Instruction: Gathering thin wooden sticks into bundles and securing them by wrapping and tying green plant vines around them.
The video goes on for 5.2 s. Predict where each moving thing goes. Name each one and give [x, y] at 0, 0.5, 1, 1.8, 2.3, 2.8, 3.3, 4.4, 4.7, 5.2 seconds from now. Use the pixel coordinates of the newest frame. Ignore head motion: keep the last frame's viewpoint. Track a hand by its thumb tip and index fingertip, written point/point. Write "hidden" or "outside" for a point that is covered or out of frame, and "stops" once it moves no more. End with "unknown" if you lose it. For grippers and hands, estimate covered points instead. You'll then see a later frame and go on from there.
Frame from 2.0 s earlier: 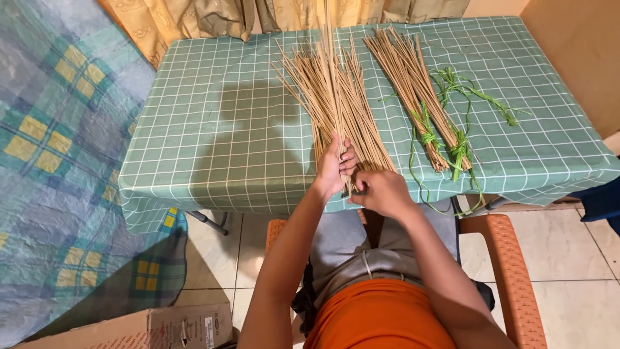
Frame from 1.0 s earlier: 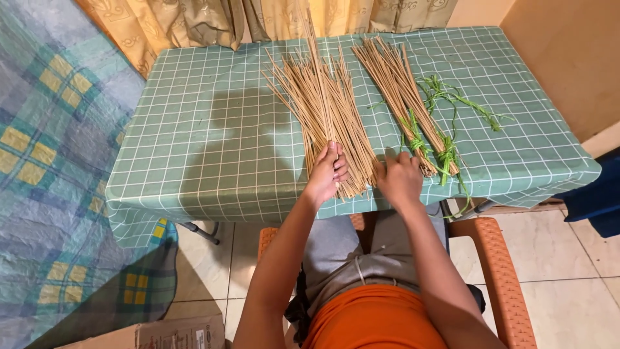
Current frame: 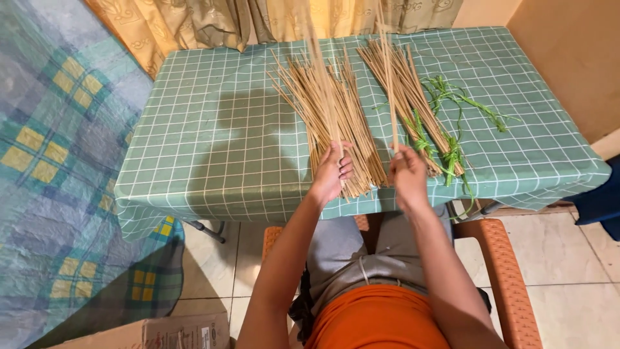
bunch of thin wooden sticks: [326, 97] [336, 103] [319, 100] [342, 100] [346, 100] [359, 101] [369, 79] [349, 86] [294, 75] [356, 88]
loose pile of wooden sticks: [337, 126] [337, 126] [337, 126] [337, 126] [337, 126] [337, 126] [337, 126] [337, 126] [329, 120] [330, 148]
left hand: [332, 140]/[348, 146] [347, 144]/[356, 156] [343, 144]/[348, 144] [361, 141]/[365, 141] [366, 138]/[368, 137] [369, 143]/[376, 146] [367, 156]/[369, 150] [342, 135]/[353, 147] [299, 134]/[310, 140] [320, 161]/[325, 178]
right hand: [400, 156]/[392, 147] [351, 176]/[354, 162] [371, 207]/[373, 191] [366, 189]/[377, 182] [365, 196]/[380, 191] [367, 188]/[386, 179] [368, 117]/[380, 101] [388, 111]/[370, 116] [363, 149]/[367, 140] [358, 195]/[358, 181]

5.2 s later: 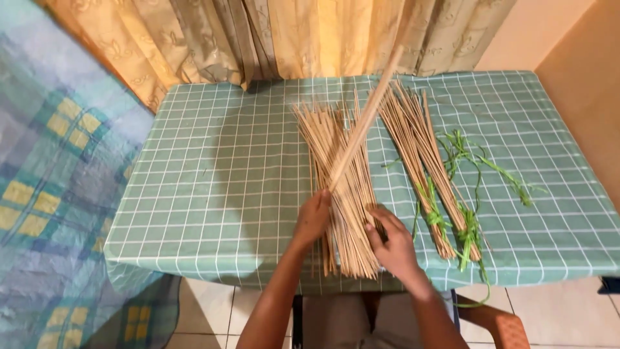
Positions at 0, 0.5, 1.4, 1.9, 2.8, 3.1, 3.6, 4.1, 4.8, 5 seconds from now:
bunch of thin wooden sticks: [366, 121] [426, 150] [364, 100] [350, 100] [343, 102] [340, 104] [342, 111] [324, 112] stops
loose pile of wooden sticks: [343, 189] [356, 214] [357, 161] [358, 137] stops
left hand: [329, 191]/[334, 206] [346, 223]/[345, 241] [332, 183]/[336, 195] [340, 150]/[358, 154] [339, 148]/[356, 153] [338, 147]/[354, 152] [352, 150]/[358, 155] [343, 150]/[349, 159] stops
right hand: [366, 226]/[366, 212] [383, 267]/[382, 251] [384, 195]/[385, 187] [380, 170]/[381, 168] [417, 174]/[413, 175] [418, 166]/[411, 176] [355, 184]/[356, 183] [353, 209]/[355, 194] [356, 220]/[361, 211] [348, 203]/[354, 199]

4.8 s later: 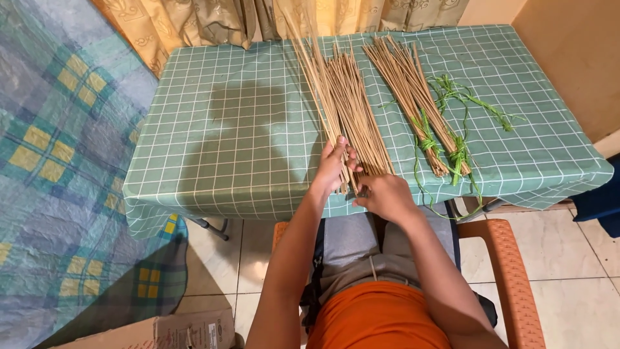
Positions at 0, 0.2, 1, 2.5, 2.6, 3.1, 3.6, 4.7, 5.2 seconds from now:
bunch of thin wooden sticks: [322, 99] [325, 97] [322, 85] [327, 91] stops
few thin wooden sticks: hidden hidden hidden hidden hidden [388, 126] [409, 84] [385, 105] hidden
left hand: [341, 137]/[346, 142] [342, 136]/[346, 141] [344, 128]/[348, 130] [328, 130]/[349, 138] [327, 130]/[348, 138] [326, 131]/[347, 138] [327, 130]/[347, 138] [329, 131]/[345, 139] [335, 128]/[347, 137]
right hand: [356, 205]/[361, 196] [348, 189]/[354, 184] [358, 152]/[361, 152] [379, 168]/[389, 167] [376, 174]/[383, 175] [411, 157]/[410, 160] [427, 148]/[423, 147] [404, 152]/[405, 166] [381, 155]/[370, 171]

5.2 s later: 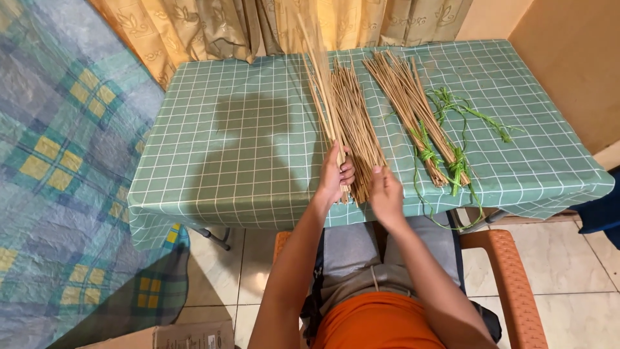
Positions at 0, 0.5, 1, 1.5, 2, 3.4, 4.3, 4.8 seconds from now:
bunch of thin wooden sticks: [326, 105] [339, 99] [325, 106] [328, 105] [325, 108] [333, 104] [329, 109] [326, 112]
left hand: [334, 141]/[347, 150] [361, 139]/[358, 148] [324, 125]/[349, 135] [337, 134]/[355, 148] [334, 145]/[350, 156] [339, 146]/[352, 157] [345, 148]/[349, 164] [346, 152]/[351, 156]
right hand: [379, 167]/[369, 183] [354, 180]/[352, 196] [359, 213]/[360, 198] [352, 206]/[365, 197] [359, 199]/[363, 192] [377, 178]/[373, 177] [354, 210]/[359, 182] [360, 209]/[369, 183]

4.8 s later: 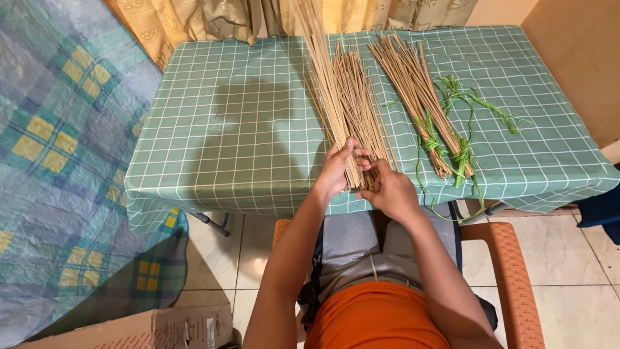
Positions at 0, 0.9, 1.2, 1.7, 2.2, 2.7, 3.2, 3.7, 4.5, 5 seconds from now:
bunch of thin wooden sticks: [329, 97] [331, 93] [329, 92] [331, 93] [342, 98] [340, 100] [339, 104] [336, 101] [348, 97] [337, 96]
left hand: [349, 139]/[354, 143] [332, 132]/[351, 147] [330, 134]/[350, 149] [331, 135]/[351, 150] [359, 142]/[356, 154] [359, 142]/[358, 153] [329, 132]/[354, 152] stops
right hand: [362, 197]/[372, 171] [390, 174]/[393, 173] [409, 163]/[409, 165] [407, 156]/[410, 146] [353, 182]/[356, 172] [350, 192]/[351, 184] [374, 179]/[387, 174] [427, 165]/[430, 164] [348, 201]/[356, 166] [350, 192]/[368, 161]

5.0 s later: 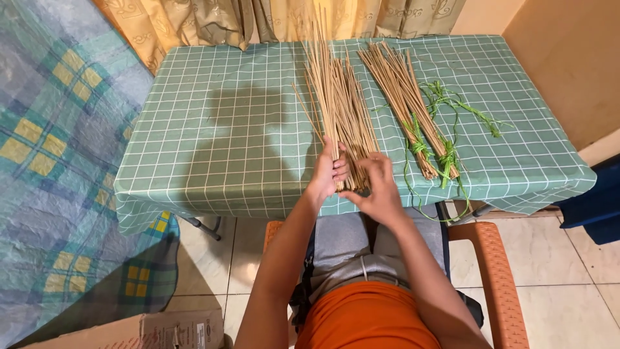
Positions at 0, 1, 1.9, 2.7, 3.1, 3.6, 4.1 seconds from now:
right hand: [340, 193]/[357, 162] [395, 173]/[394, 174] [343, 180]/[345, 189] [344, 199]/[353, 205] [342, 201]/[349, 194] [382, 148]/[385, 142] [394, 154]/[397, 155]

